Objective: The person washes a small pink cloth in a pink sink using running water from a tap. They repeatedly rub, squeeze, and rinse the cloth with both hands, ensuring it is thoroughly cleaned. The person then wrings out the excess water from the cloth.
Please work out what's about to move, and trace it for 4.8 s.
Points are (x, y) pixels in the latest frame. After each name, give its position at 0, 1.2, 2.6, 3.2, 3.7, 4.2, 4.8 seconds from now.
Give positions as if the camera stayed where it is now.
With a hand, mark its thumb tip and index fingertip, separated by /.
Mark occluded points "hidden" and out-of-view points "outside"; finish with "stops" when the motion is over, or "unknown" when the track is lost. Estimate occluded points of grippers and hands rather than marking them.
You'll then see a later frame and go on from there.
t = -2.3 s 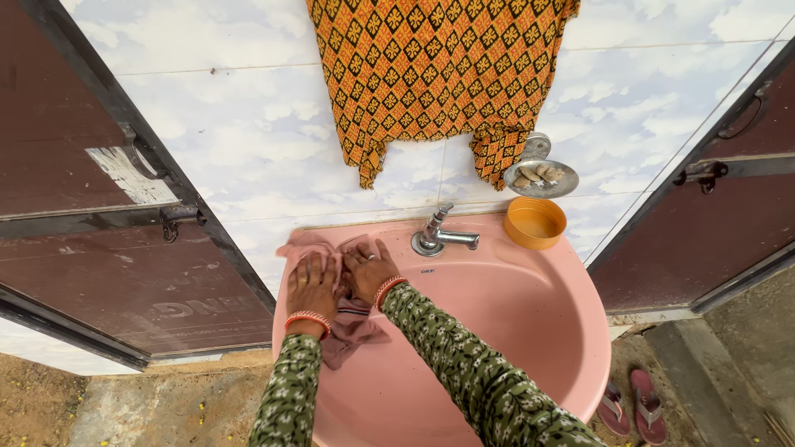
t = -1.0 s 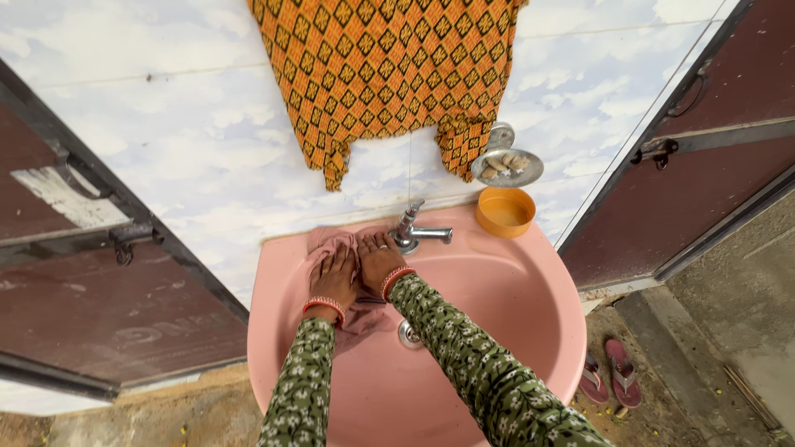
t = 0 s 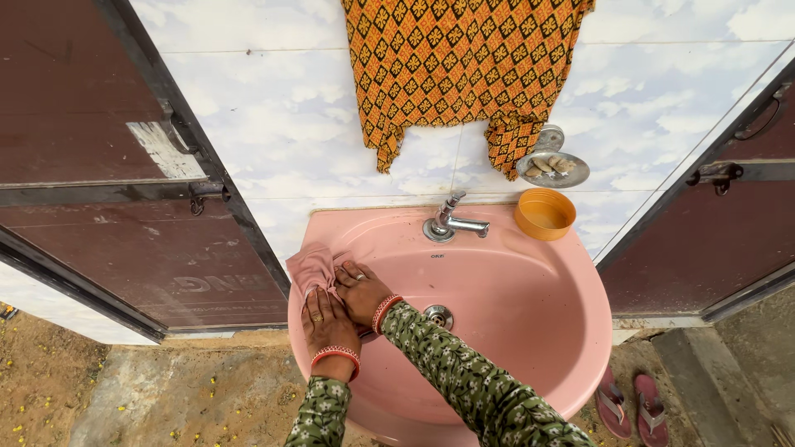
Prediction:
small pink cloth: (323, 278) (351, 265) (388, 260) (390, 258) (386, 249) (392, 266) (384, 259)
left hand: (350, 322)/(327, 292) (349, 254)/(345, 221) (393, 273)/(388, 242) (397, 284)/(396, 257) (392, 278)/(390, 248) (393, 268)/(392, 238) (388, 285)/(387, 259)
right hand: (339, 301)/(339, 285) (358, 259)/(358, 249) (401, 255)/(402, 241) (409, 276)/(412, 251) (402, 264)/(403, 234) (403, 265)/(406, 232) (395, 286)/(399, 252)

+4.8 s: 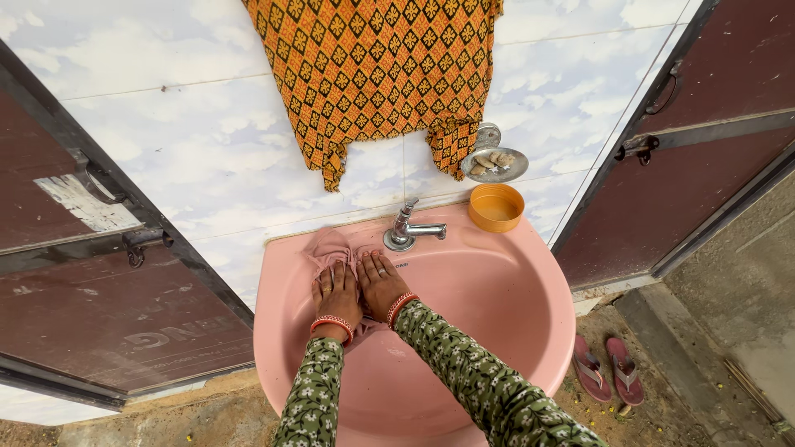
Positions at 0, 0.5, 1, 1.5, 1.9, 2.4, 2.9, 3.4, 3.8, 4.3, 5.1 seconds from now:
small pink cloth: (347, 269) (344, 271) (349, 274) (334, 273) (316, 279) (309, 280) (327, 274) (344, 276) (353, 270) (378, 267) (395, 264)
left hand: (354, 295)/(350, 269) (347, 291)/(336, 263) (350, 287)/(339, 252) (346, 289)/(325, 257) (345, 317)/(312, 283) (334, 313)/(310, 282) (338, 289)/(323, 258) (346, 282)/(339, 252) (357, 294)/(356, 256) (376, 298)/(381, 261) (400, 279)/(392, 242)
right hand: (361, 295)/(361, 260) (354, 282)/(365, 249) (352, 267)/(363, 240) (346, 274)/(335, 258) (335, 290)/(322, 278) (327, 301)/(320, 277) (334, 270)/(332, 253) (351, 266)/(352, 245) (361, 279)/(371, 248) (382, 295)/(395, 257) (407, 294)/(412, 252)

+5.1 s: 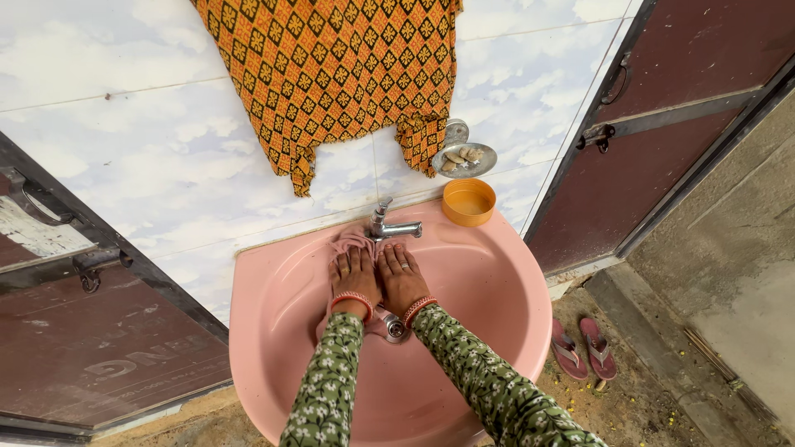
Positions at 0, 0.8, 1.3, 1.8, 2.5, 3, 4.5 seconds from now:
small pink cloth: (366, 268) (316, 289) (288, 300) (286, 302) (272, 310) (269, 324) (287, 303)
left hand: (373, 283)/(362, 247) (319, 282)/(293, 262) (287, 281)/(257, 259) (284, 283)/(256, 260) (275, 309)/(241, 287) (267, 326)/(237, 306) (281, 281)/(248, 255)
right hand: (381, 297)/(383, 254) (324, 286)/(320, 256) (294, 296)/(297, 268) (286, 301)/(296, 269) (281, 325)/(277, 294) (284, 343)/(275, 309) (285, 299)/(291, 271)

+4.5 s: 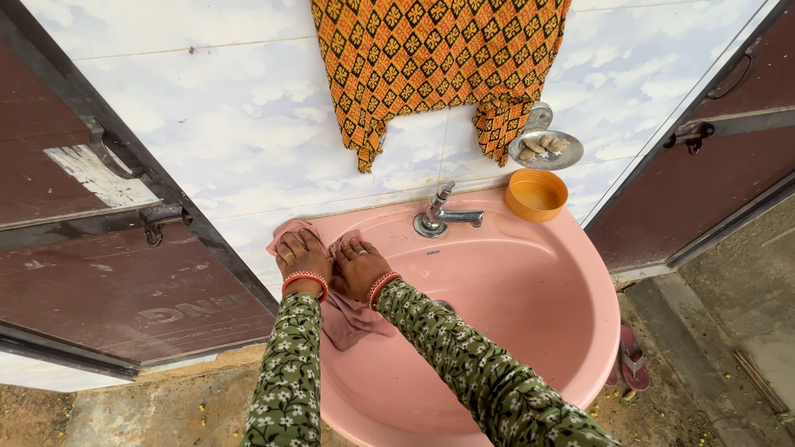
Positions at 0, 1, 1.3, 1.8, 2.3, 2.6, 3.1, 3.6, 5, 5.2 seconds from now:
small pink cloth: (333, 281) (327, 284) (324, 288) (321, 294) (325, 296) (328, 289) (332, 285) (335, 282) (324, 297) (321, 301)
left hand: (328, 258)/(299, 227) (328, 273)/(292, 248) (325, 281)/(290, 256) (321, 288)/(292, 265) (320, 283)/(293, 262) (325, 270)/(295, 251) (325, 261)/(298, 238) (335, 261)/(303, 231) (316, 287)/(298, 263) (315, 294)/(298, 271)
right hand: (333, 277)/(340, 249) (331, 287)/(333, 262) (329, 295)/(331, 268) (330, 307)/(327, 273) (329, 302)/(328, 271) (329, 295)/(333, 260) (331, 285)/(338, 250) (334, 280)/(346, 247) (331, 315)/(328, 278) (329, 322)/(325, 283)

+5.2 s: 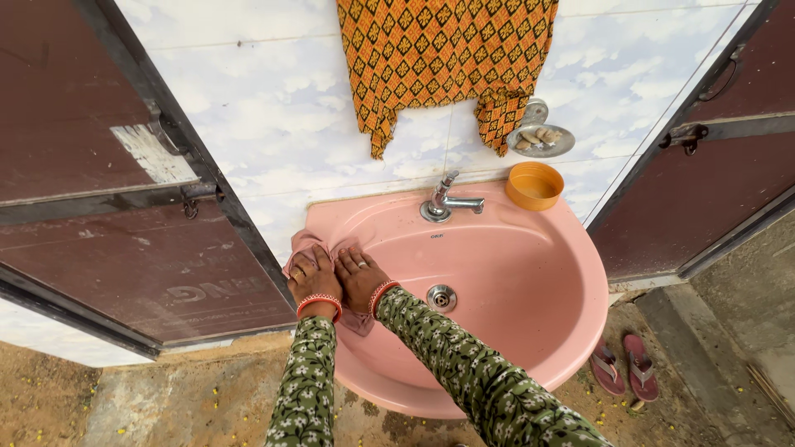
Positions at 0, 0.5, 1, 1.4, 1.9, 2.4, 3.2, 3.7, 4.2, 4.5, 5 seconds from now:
small pink cloth: (333, 273) (339, 274) (349, 263) (362, 255) (388, 250) (417, 246) (441, 248) (459, 251) (473, 248) (477, 246) (481, 244)
left hand: (328, 267)/(314, 245) (335, 257)/(325, 233) (346, 245)/(340, 215) (358, 235)/(363, 209) (389, 242)/(393, 216) (413, 253)/(417, 223) (438, 265)/(446, 230) (460, 258)/(463, 227) (479, 264)/(476, 217) (479, 258)/(478, 212) (484, 261)/(487, 220)
right hand: (339, 291)/(338, 257) (340, 285)/(343, 252) (348, 264)/(353, 237) (355, 263)/(365, 232) (386, 263)/(395, 231) (418, 267)/(421, 238) (456, 268)/(464, 231) (472, 252)/(481, 224) (482, 247)/(487, 214) (484, 247)/(490, 214) (490, 246)/(503, 213)

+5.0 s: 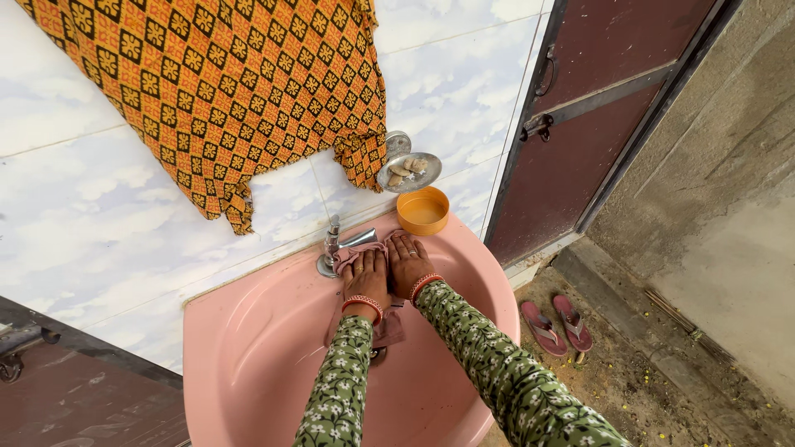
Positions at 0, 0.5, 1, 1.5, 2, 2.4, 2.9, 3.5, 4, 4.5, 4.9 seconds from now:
small pink cloth: (379, 276) (392, 278) (410, 278) (427, 263) (431, 256) (434, 269) (442, 289) (440, 258) (440, 258) (442, 289) (443, 302)
left hand: (387, 292)/(377, 251) (411, 290)/(408, 249) (430, 294)/(437, 256) (448, 288)/(445, 244) (463, 274)/(454, 232) (462, 293)/(466, 249) (472, 312)/(480, 266) (461, 289)/(461, 243) (459, 285)/(460, 245) (458, 310)/(469, 269) (470, 323)/(473, 280)
right hand: (388, 275)/(391, 239) (415, 288)/(418, 245) (443, 298)/(446, 262) (455, 266)/(457, 241) (464, 246)/(459, 222) (475, 257)/(469, 242) (491, 274)/(482, 256) (470, 256)/(463, 234) (467, 258)/(461, 232) (482, 274)/(471, 256) (486, 279)/(474, 263)

